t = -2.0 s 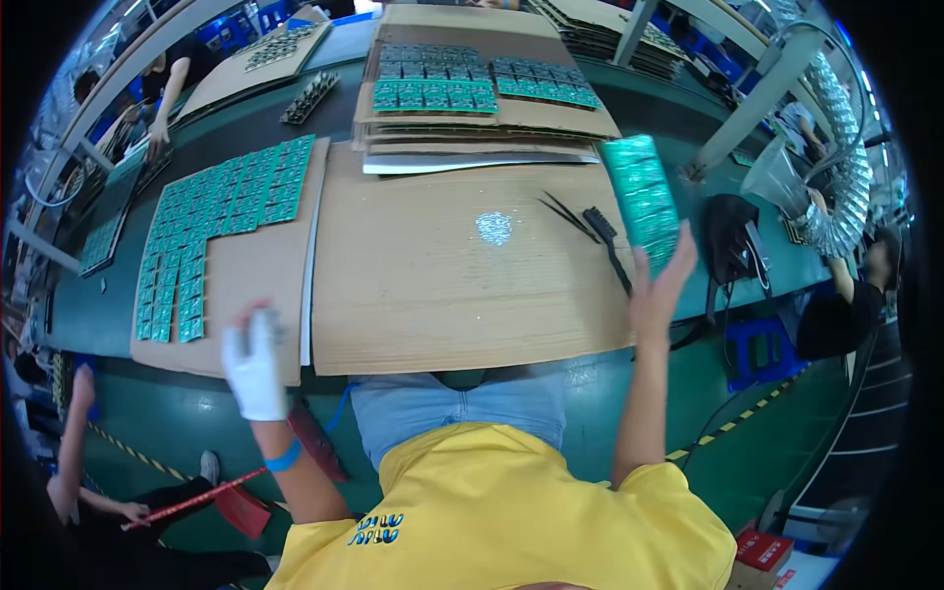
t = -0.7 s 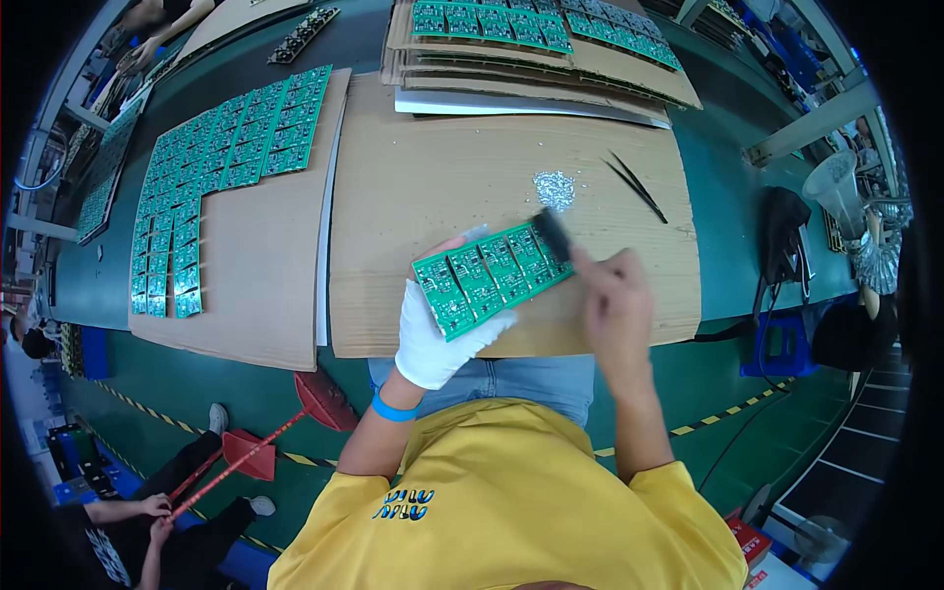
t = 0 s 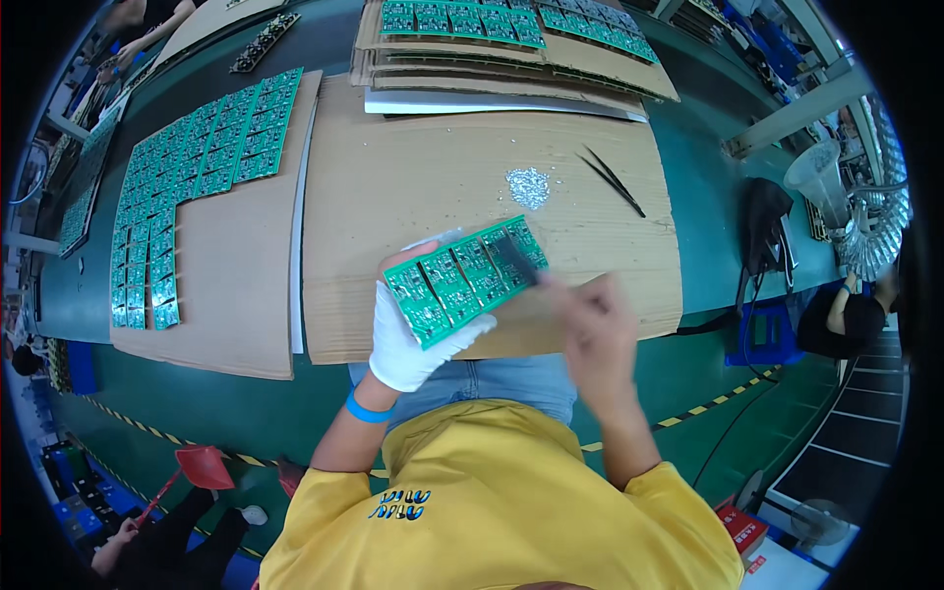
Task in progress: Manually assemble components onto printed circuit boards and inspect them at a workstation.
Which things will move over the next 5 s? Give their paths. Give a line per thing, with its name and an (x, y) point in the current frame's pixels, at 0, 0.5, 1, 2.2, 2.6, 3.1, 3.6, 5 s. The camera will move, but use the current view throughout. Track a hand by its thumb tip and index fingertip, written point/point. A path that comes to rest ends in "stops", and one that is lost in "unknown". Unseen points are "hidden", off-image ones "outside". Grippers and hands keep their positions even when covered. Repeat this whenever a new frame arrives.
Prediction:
green circuit board panel: (465, 280) (458, 272) (461, 235) (441, 117) (430, 123) (429, 151) (434, 160) (431, 162)
black brush: (537, 277) (622, 221) (622, 229) (622, 229) (622, 229) hidden hidden hidden
black tweezers: (614, 181) (614, 181) (614, 181) (599, 165) (582, 133) (514, 180) (513, 185) (505, 190)
left hand: (492, 328)/(439, 249) (452, 316)/(409, 242) (431, 260)/(429, 244) (446, 86)/(482, 78) (435, 95)/(460, 74) (430, 130)/(470, 127) (428, 138)/(472, 138) (423, 141)/(465, 138)
right hand: (554, 315)/(535, 279) (632, 248)/(624, 224) (515, 279)/(516, 234) (617, 168)/(627, 160) (577, 146)/(579, 132) (531, 187)/(526, 174) (525, 195)/(520, 182) (518, 198)/(510, 184)

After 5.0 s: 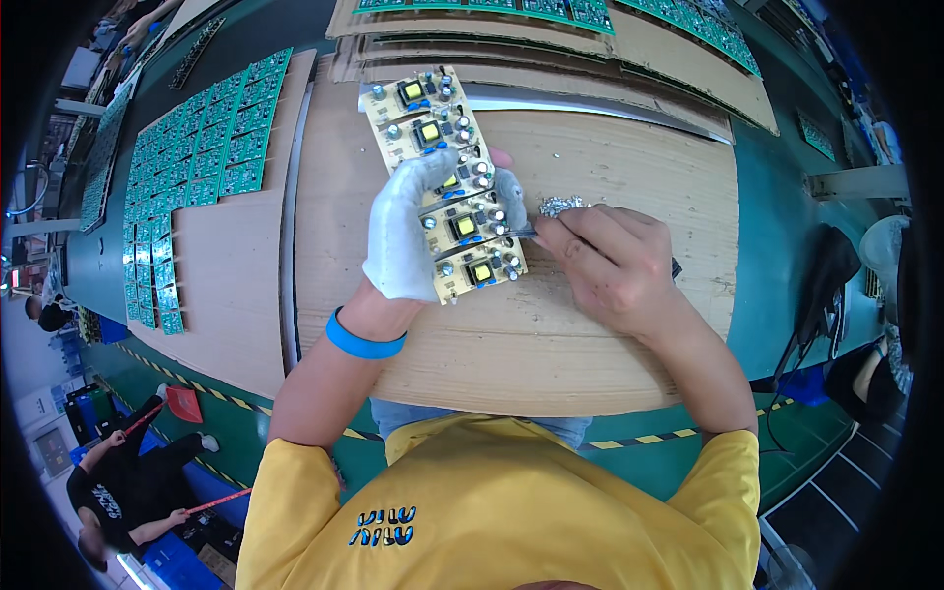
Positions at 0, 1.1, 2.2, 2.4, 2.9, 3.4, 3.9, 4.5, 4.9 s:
green circuit board panel: (444, 183) (442, 176) (468, 187) (470, 189) (467, 191) (460, 187) (473, 192) (468, 192) (463, 183)
black tweezers: (537, 233) (531, 236) (557, 208) (554, 215) (548, 212) (591, 180) (543, 226) (539, 221) (545, 213)
left hand: (436, 154)/(493, 150) (456, 158)/(502, 149) (470, 165)/(530, 164) (473, 169)/(536, 170) (475, 168)/(530, 168) (471, 168)/(524, 170) (486, 180)/(531, 154) (484, 188)/(525, 161) (475, 183)/(520, 147)
right hand: (555, 238)/(546, 225) (553, 245)/(543, 229) (575, 223)/(571, 205) (570, 227)/(566, 208) (566, 228)/(563, 208) (597, 210)/(596, 192) (564, 243)/(555, 219) (565, 244)/(551, 220) (574, 241)/(567, 209)

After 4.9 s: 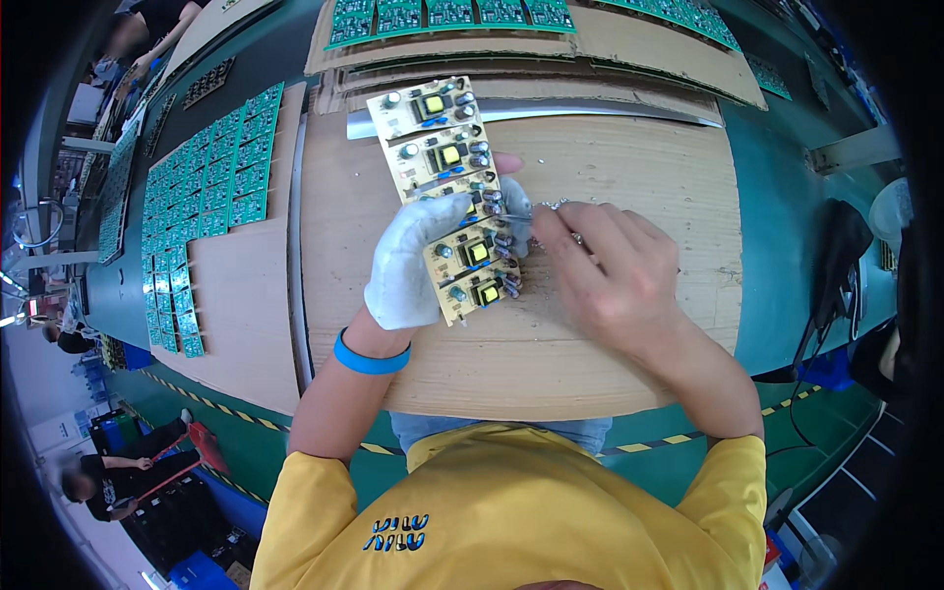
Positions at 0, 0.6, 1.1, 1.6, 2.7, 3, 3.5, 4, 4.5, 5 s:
green circuit board panel: (448, 199) (466, 210) (473, 223) (475, 228) (474, 225) (476, 225) (473, 221) (466, 214) (493, 242) (497, 246)
black tweezers: (529, 220) (560, 203) (552, 206) (547, 211) (520, 242) (518, 244) (511, 249) (571, 179) (563, 186) (558, 187)
left hand: (458, 198)/(503, 158) (463, 195)/(519, 172) (411, 162)/(517, 161) (411, 157)/(508, 162) (416, 165)/(508, 158) (420, 165)/(512, 159) (416, 155)/(510, 156) (415, 154)/(521, 155) (430, 174)/(525, 177) (454, 185)/(526, 189)
right hand: (566, 245)/(554, 214) (576, 217)/(573, 195) (570, 216)/(565, 198) (572, 223)/(566, 209) (542, 251)/(531, 233) (542, 254)/(531, 236) (538, 263)/(527, 248) (588, 195)/(591, 178) (578, 200)/(576, 178) (584, 207)/(574, 185)

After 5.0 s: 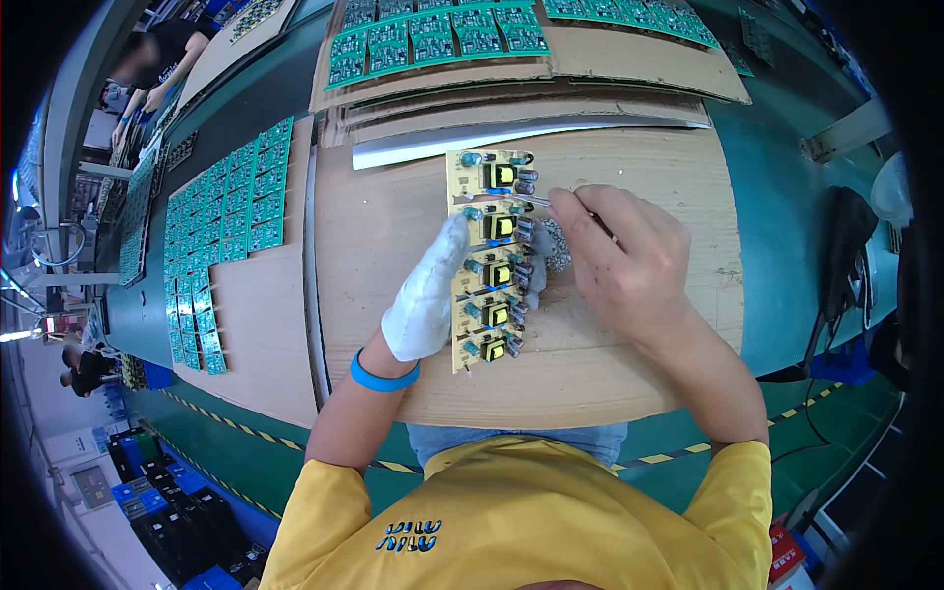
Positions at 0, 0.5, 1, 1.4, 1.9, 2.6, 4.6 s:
green circuit board panel: (491, 261) (462, 244) (469, 253) (473, 259) (483, 258) (486, 204) outside
black tweezers: (546, 202) (575, 183) (551, 200) (550, 203) (552, 206) (620, 164) (646, 179)
left hand: (446, 207)/(518, 206) (407, 185)/(512, 193) (417, 195)/(515, 193) (422, 197)/(519, 196) (435, 195)/(518, 196) (375, 172)/(477, 146) (387, 187)/(496, 193)
right hand: (573, 218)/(560, 198) (589, 202)/(584, 190) (571, 212)/(563, 196) (572, 214)/(564, 195) (576, 216)/(568, 206) (627, 154)/(628, 143) outside

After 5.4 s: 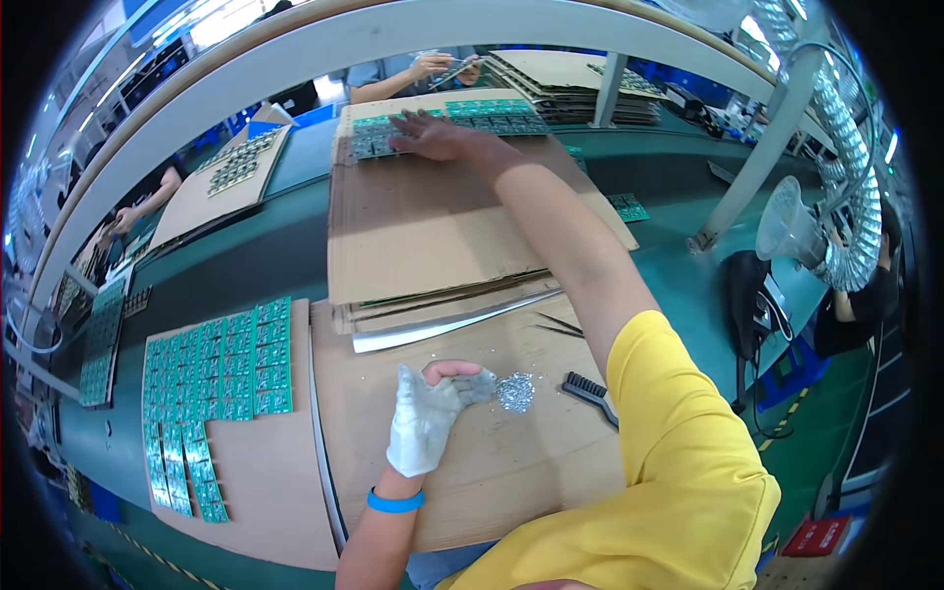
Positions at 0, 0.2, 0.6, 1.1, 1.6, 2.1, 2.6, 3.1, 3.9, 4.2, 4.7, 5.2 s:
black brush: (594, 398) (594, 398) (594, 398) (594, 398) (601, 395) (511, 491) (531, 420) (505, 465) (453, 533) (659, 403) (582, 388) (614, 386)
green circuit board panel: (575, 156) (573, 156) (571, 155) (641, 199) (445, 486) (372, 504) (381, 506) (441, 493) (451, 494) (448, 497) (447, 500) (474, 413)
left hand: (402, 366)/(476, 370) (389, 369)/(465, 370) (388, 363)/(458, 368) (484, 415)/(498, 368) (481, 514)/(435, 430) (368, 524)/(334, 467) (389, 526)/(338, 469) (486, 508)/(421, 455) (497, 512)/(434, 462) (494, 508)/(430, 463) (494, 513)/(432, 465) (484, 379)/(440, 334)
right hand: (398, 140)/(400, 114) (520, 115)/(532, 101) (564, 180)/(572, 180) (672, 213)/(665, 209) (593, 400)/(607, 386) (527, 488)/(529, 482) (536, 437)/(540, 433) (524, 468)/(511, 455) (507, 513)/(480, 510) (644, 432)/(641, 403) (587, 420)/(585, 385) (621, 352)/(614, 331)

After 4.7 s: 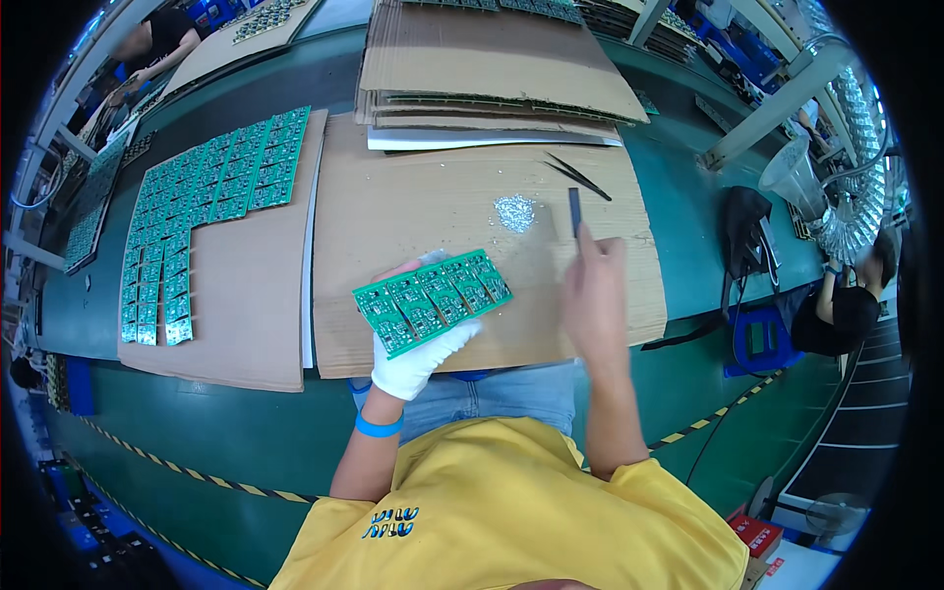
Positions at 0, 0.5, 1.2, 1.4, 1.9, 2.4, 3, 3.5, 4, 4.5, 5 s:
black brush: (578, 233) (608, 246) (608, 246) (608, 246) (608, 246) (608, 246) (608, 246) (608, 246) (608, 246) (607, 240) (606, 234)
green circuit board panel: (432, 299) (482, 179) (473, 179) (472, 177) (471, 176) (497, 144) (540, 25) (549, 15) stops
green circuit board panel: (646, 103) (646, 103) (646, 103) (646, 103) (646, 103) (646, 103) (646, 103) (646, 103) (638, 117) (605, 223) (483, 277)
left hand: (477, 331)/(422, 264) (492, 176)/(456, 134) (423, 141)/(470, 138) (415, 140)/(469, 135) (427, 142)/(474, 137) (459, 168)/(457, 141) (455, 173)/(470, 166) (443, 169)/(465, 166) (434, 169)/(458, 168) (536, 284)/(528, 200) (472, 314)/(416, 232)
right hand: (579, 265)/(581, 229) (619, 213)/(615, 193) (574, 171)/(580, 164) (572, 173)/(575, 163) (574, 170)/(573, 158) (542, 177)/(526, 156) (569, 43)/(557, 32) (612, 36)/(615, 34) (630, 137)/(634, 105) (580, 258)/(593, 182) (607, 249)/(614, 235)

